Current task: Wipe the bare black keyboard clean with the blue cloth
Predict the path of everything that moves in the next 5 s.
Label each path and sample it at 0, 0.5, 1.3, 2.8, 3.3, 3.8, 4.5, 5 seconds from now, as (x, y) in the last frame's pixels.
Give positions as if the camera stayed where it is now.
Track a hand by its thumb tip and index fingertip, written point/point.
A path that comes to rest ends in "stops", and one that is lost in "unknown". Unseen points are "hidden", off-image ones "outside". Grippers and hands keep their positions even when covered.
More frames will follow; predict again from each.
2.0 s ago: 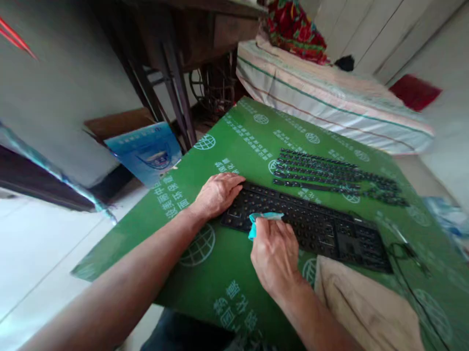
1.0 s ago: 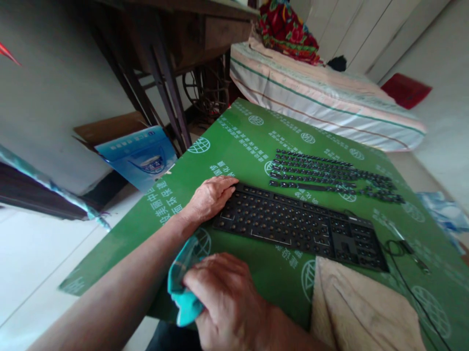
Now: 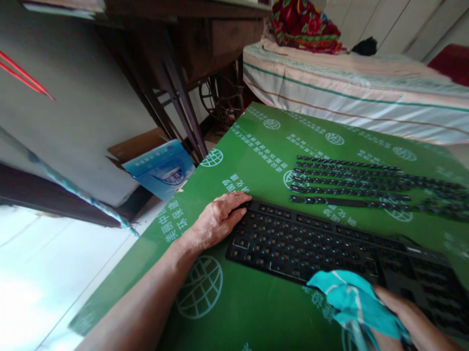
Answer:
turquoise blue cloth: (305, 310) (286, 276) (249, 252) (244, 240) (242, 241) (237, 244) (236, 237) (234, 234)

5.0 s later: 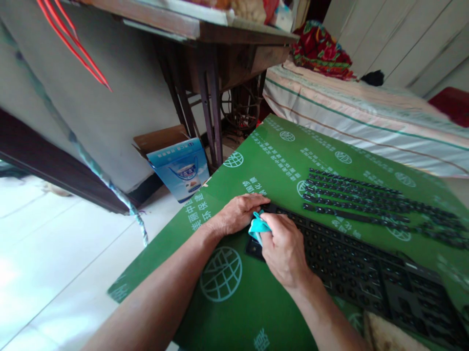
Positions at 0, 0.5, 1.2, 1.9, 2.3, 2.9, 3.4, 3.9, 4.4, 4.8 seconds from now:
turquoise blue cloth: (258, 227) (327, 232) (281, 233) (259, 223) (259, 222) (261, 223) (257, 223) (255, 220) (255, 223) (255, 227)
left hand: (260, 209)/(272, 203) (258, 210)/(267, 197) (256, 224)/(261, 207) (250, 228)/(264, 209) (250, 227)/(264, 198) (250, 227)/(267, 205) (252, 227)/(270, 207) (257, 227)/(268, 205) (255, 227)/(268, 205) (252, 225)/(267, 204)
right hand: (268, 223)/(259, 221) (341, 223)/(341, 214) (291, 247)/(282, 232) (270, 226)/(260, 225) (270, 226)/(260, 225) (273, 227)/(266, 230) (266, 223)/(259, 228) (267, 224)/(259, 224) (265, 227)/(259, 228) (264, 228)/(258, 233)

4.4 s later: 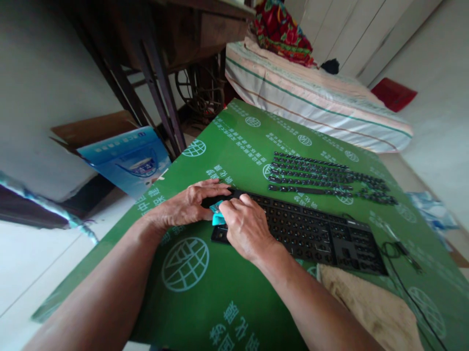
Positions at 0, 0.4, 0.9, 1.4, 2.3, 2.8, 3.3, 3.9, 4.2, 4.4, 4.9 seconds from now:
turquoise blue cloth: (218, 214) (218, 217) (243, 208) (224, 228) (258, 229) (246, 239) (211, 250) (212, 252) (211, 260) (229, 244) (215, 256)
left hand: (219, 217)/(232, 194) (217, 216)/(231, 194) (219, 221)/(234, 197) (217, 221)/(234, 198) (217, 218)/(230, 199) (218, 218)/(230, 199) (220, 218)/(232, 200) (220, 217)/(232, 200) stops
right hand: (229, 215)/(223, 218) (228, 216)/(222, 222) (249, 214)/(237, 204) (232, 229)/(224, 236) (261, 229)/(252, 224) (257, 240)/(239, 231) (225, 248)/(213, 254) (231, 250)/(217, 259) (230, 255)/(216, 266) (236, 244)/(224, 247) (232, 255)/(216, 262)

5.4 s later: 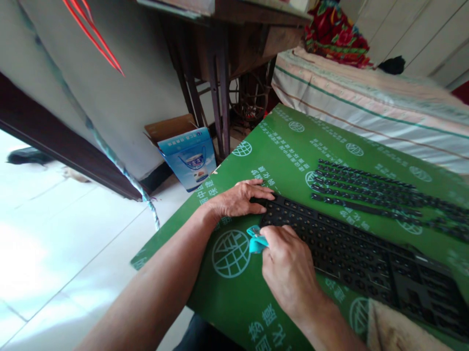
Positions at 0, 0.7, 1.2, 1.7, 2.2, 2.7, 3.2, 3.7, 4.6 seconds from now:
turquoise blue cloth: (256, 240) (261, 241) (288, 247) (267, 254) (279, 247) (285, 256) (285, 261) (318, 250) (269, 270)
right hand: (275, 245)/(260, 247) (271, 238)/(260, 239) (300, 249)/(283, 245) (281, 257)/(269, 262) (291, 251)/(278, 249) (305, 262)/(288, 255) (304, 266)/(285, 263) (319, 246)/(313, 240) (285, 278)/(273, 268)

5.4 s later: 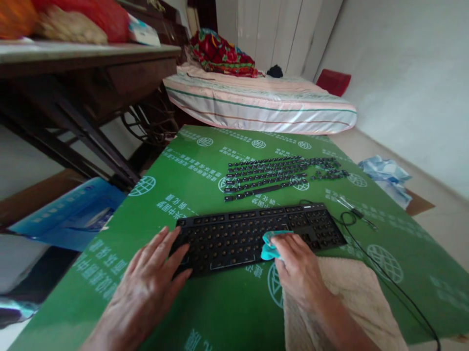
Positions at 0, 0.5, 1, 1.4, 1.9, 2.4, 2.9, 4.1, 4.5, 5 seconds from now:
turquoise blue cloth: (271, 245) (276, 248) (262, 241) (258, 242) (250, 244) (241, 246) (241, 246) (223, 251) (208, 256) (190, 263)
left hand: (187, 272)/(188, 248) (199, 292)/(200, 263) (200, 293)/(200, 266) (201, 293)/(201, 267) (201, 293)/(201, 268) (201, 293)/(201, 269) (199, 295)/(201, 271) stops
right hand: (284, 253)/(269, 241) (290, 254)/(272, 252) (272, 240)/(260, 241) (270, 241)/(260, 243) (261, 241)/(253, 247) (253, 242)/(245, 249) (253, 244)/(244, 249) (232, 246)/(227, 254) (218, 248)/(212, 257) (200, 254)/(196, 264)

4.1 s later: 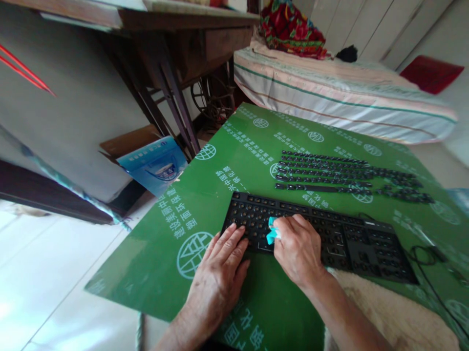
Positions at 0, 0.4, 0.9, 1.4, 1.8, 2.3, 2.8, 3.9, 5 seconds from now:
turquoise blue cloth: (272, 230) (257, 229) (241, 229) (221, 220) (241, 229) (291, 231) (279, 226) (325, 225) (304, 223)
left hand: (245, 261)/(250, 240) (245, 262)/(251, 241) (247, 262)/(253, 239) (242, 261)/(249, 254) (245, 258)/(248, 245) (245, 258)/(248, 236) (241, 254)/(249, 231) (245, 257)/(249, 235) (245, 258)/(249, 237)
right hand: (282, 229)/(275, 234) (268, 225)/(261, 231) (250, 224)/(246, 232) (230, 222)/(225, 222) (257, 231)/(241, 224) (304, 234)/(294, 234) (288, 229)/(284, 229) (336, 231)/(325, 223) (314, 227)/(306, 227)

